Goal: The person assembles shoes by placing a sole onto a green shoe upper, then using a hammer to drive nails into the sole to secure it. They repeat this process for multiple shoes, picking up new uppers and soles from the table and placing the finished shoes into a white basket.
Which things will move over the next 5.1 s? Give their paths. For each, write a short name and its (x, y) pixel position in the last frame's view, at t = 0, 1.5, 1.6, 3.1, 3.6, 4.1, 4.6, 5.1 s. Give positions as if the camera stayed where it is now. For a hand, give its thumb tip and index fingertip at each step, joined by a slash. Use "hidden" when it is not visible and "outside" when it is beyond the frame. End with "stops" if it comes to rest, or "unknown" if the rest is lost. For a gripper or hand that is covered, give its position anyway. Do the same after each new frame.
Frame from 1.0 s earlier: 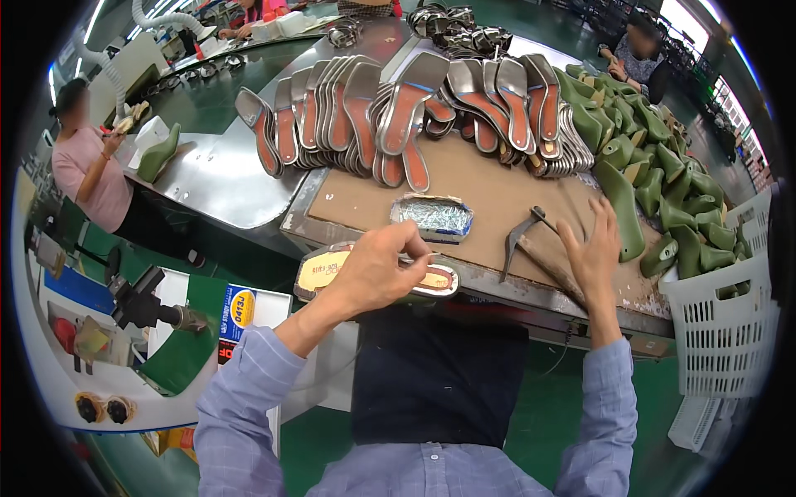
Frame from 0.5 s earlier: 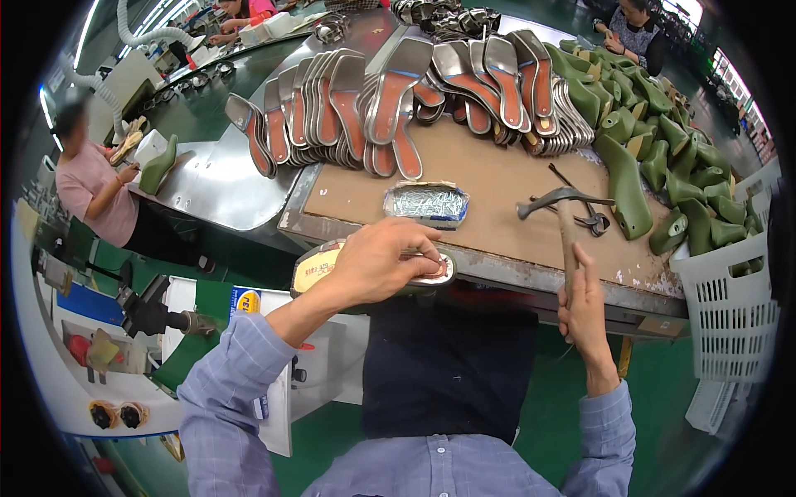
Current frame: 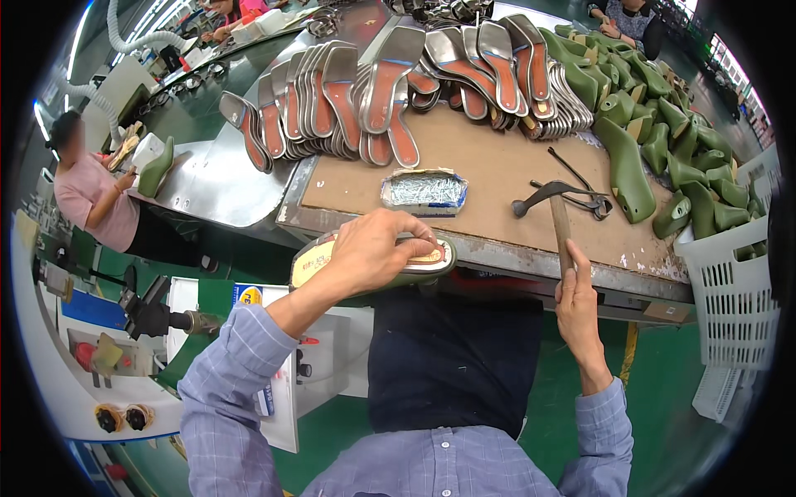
wooden-handled cobbler's hammer: (561, 226) (682, 176) (693, 171) (390, 357) (540, 221) (515, 208) (513, 204) (581, 165)
green shoe last with attached insole: (371, 260) (372, 260) (373, 259) (372, 259) (312, 185) (214, 179) (217, 176) (207, 174)
left hand: (428, 248)/(422, 244) (418, 276)/(398, 240) (420, 276)/(399, 239) (423, 275)/(398, 219) (318, 180)/(303, 138) (226, 181)/(220, 187) (219, 165)/(211, 173) (372, 111)/(361, 86)
right hand: (569, 270)/(570, 242) (606, 315)/(629, 266) (588, 316)/(605, 268) (500, 320)/(506, 275) (576, 264)/(574, 241) (580, 263)/(578, 241) (582, 267)/(581, 244) (564, 258)/(569, 237)

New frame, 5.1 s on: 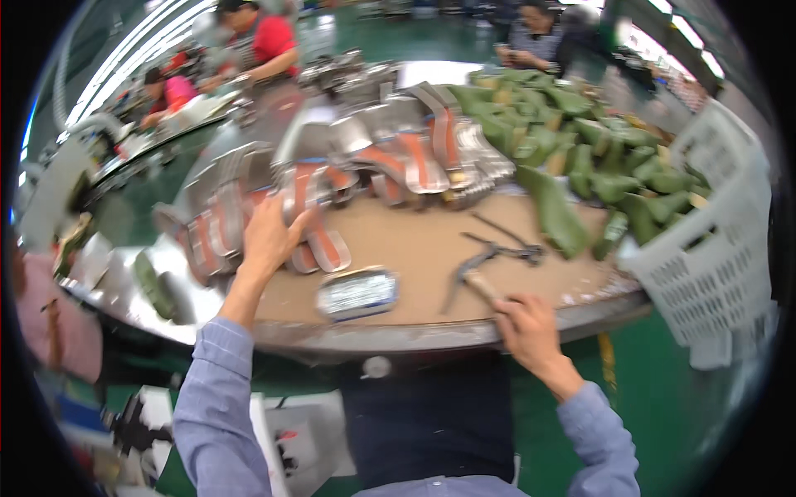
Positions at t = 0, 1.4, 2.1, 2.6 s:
wooden-handled cobbler's hammer: (483, 285) (526, 320) stops
green shoe last: (556, 212) (576, 284) (504, 240) (529, 301)
silver and orange insole: hidden (388, 133) (468, 281) (406, 277)
left hand: (294, 216)/(279, 191) (395, 168)/(379, 145) (473, 271)/(443, 246) (421, 278)/(409, 259)
right hand: (505, 317)/(505, 298) (607, 339)/(577, 307) (554, 282)/(511, 254) (580, 349)/(527, 319)

